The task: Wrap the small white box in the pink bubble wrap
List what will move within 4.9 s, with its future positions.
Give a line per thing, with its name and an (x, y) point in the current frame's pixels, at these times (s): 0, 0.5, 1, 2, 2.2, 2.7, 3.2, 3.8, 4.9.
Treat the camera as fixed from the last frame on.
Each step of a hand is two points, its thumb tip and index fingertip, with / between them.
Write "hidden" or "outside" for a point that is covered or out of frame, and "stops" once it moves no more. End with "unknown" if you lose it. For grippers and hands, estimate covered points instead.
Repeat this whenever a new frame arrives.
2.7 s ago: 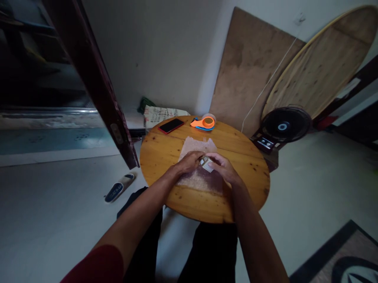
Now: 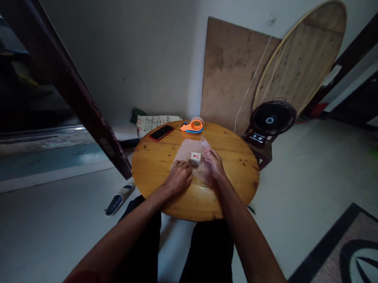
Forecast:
pink bubble wrap: (194, 163) (199, 151) (196, 151) (192, 154) (192, 153) (190, 152) (190, 154) (195, 155) (200, 152)
left hand: (191, 174)/(191, 175) (193, 155)/(194, 155) (196, 157)/(194, 157) (194, 162)/(193, 162) (194, 162)/(193, 161) (196, 161)/(195, 158) (186, 162)/(185, 160) (185, 164)/(179, 162) (194, 164)/(197, 165)
right hand: (207, 151)/(205, 149) (207, 152)/(204, 148) (204, 156)/(202, 157) (203, 159)/(205, 163) (204, 159)/(206, 163) (197, 162)/(196, 160) (197, 163)/(196, 161) (197, 162)/(191, 161) (199, 163)/(195, 155)

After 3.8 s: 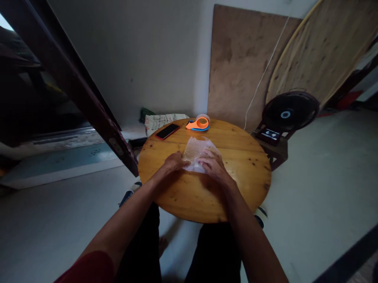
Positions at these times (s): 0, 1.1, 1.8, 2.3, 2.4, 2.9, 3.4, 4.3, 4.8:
pink bubble wrap: (198, 156) (205, 155) (208, 158) (207, 157) (207, 157) (203, 155) stops
left hand: (190, 164)/(184, 162) (199, 164)/(202, 165) (199, 166)/(204, 164) (200, 166)/(204, 165) (199, 167)/(204, 166) (201, 166)/(205, 165) (199, 165)/(199, 157) (200, 164)/(198, 165) (198, 165)/(198, 164)
right hand: (202, 162)/(196, 161) (204, 163)/(200, 155) (213, 163)/(216, 166) (214, 167)/(214, 170) (214, 166)/(215, 166) (205, 156)/(210, 145) (200, 168)/(206, 147) (210, 155)/(203, 150) (209, 148)/(207, 140)

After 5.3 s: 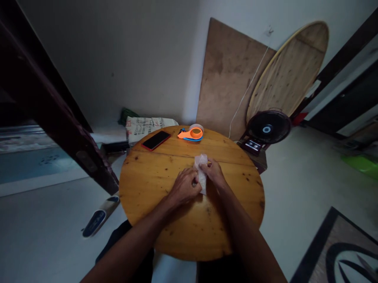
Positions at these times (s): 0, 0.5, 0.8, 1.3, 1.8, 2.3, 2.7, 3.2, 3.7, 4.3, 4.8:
pink bubble wrap: (201, 173) (202, 170) (202, 170) (200, 176) (200, 185) (202, 188) (198, 189) (200, 185) stops
left hand: (197, 184)/(197, 183) (198, 185)/(205, 180) (199, 185)/(205, 180) (196, 184)/(196, 177) (197, 186)/(201, 178) (196, 184)/(199, 184) (195, 185)/(197, 185) (195, 188)/(200, 182) (201, 190)/(204, 182) (200, 187)/(203, 179) (200, 184)/(204, 177)
right hand: (201, 165)/(203, 161) (201, 164)/(201, 163) (202, 166)/(201, 164) (202, 174)/(199, 174) (204, 189)/(196, 182) (207, 188)/(198, 184) (197, 195)/(195, 186) (201, 189)/(199, 182) (203, 182)/(201, 183) (199, 189)/(199, 177) (201, 185)/(201, 177)

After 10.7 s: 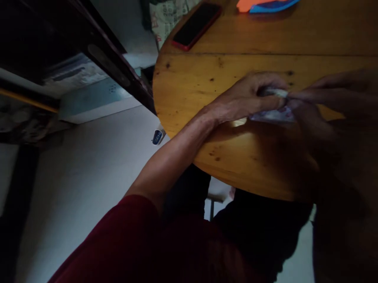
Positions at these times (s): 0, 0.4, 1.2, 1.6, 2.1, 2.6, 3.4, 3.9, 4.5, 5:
pink bubble wrap: (273, 108) (272, 106) (269, 108) (269, 110) (270, 108) (269, 108) (265, 109) (273, 105) stops
left hand: (286, 101)/(289, 97) (284, 100)/(285, 98) (275, 97)/(285, 92) (285, 93)/(286, 96) (283, 97)/(286, 96) (277, 100)/(285, 88) (275, 96)/(284, 79) (263, 70)/(265, 70) (247, 84)/(255, 76) (282, 95)/(290, 77)
right hand: (300, 105)/(297, 88) (292, 105)/(287, 101) (288, 107)/(281, 107) (284, 112)/(280, 109) (292, 109)/(285, 104) (294, 107)/(284, 100) (286, 104)/(280, 92) (354, 74)/(324, 77) (339, 77)/(314, 79) (332, 80)/(305, 90)

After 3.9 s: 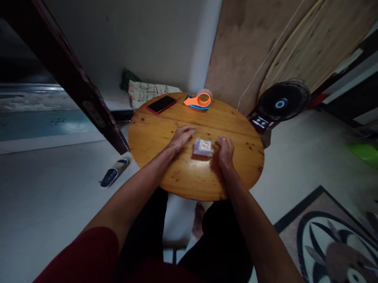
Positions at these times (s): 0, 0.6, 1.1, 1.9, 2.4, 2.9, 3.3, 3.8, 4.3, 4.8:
left hand: (195, 132)/(197, 131) (191, 136)/(194, 133) (204, 143)/(206, 136) (202, 150)/(206, 143) (202, 150)/(205, 143) (202, 150)/(204, 143) (202, 151)/(205, 143) (203, 153)/(208, 146) stops
right hand: (224, 138)/(218, 137) (220, 138)/(215, 138) (218, 139)/(213, 142) (222, 147)/(216, 147) (223, 182)/(222, 171) (223, 183)/(222, 172) (223, 190)/(224, 178) (225, 190)/(223, 178) (226, 188)/(224, 179) (210, 153)/(210, 141)

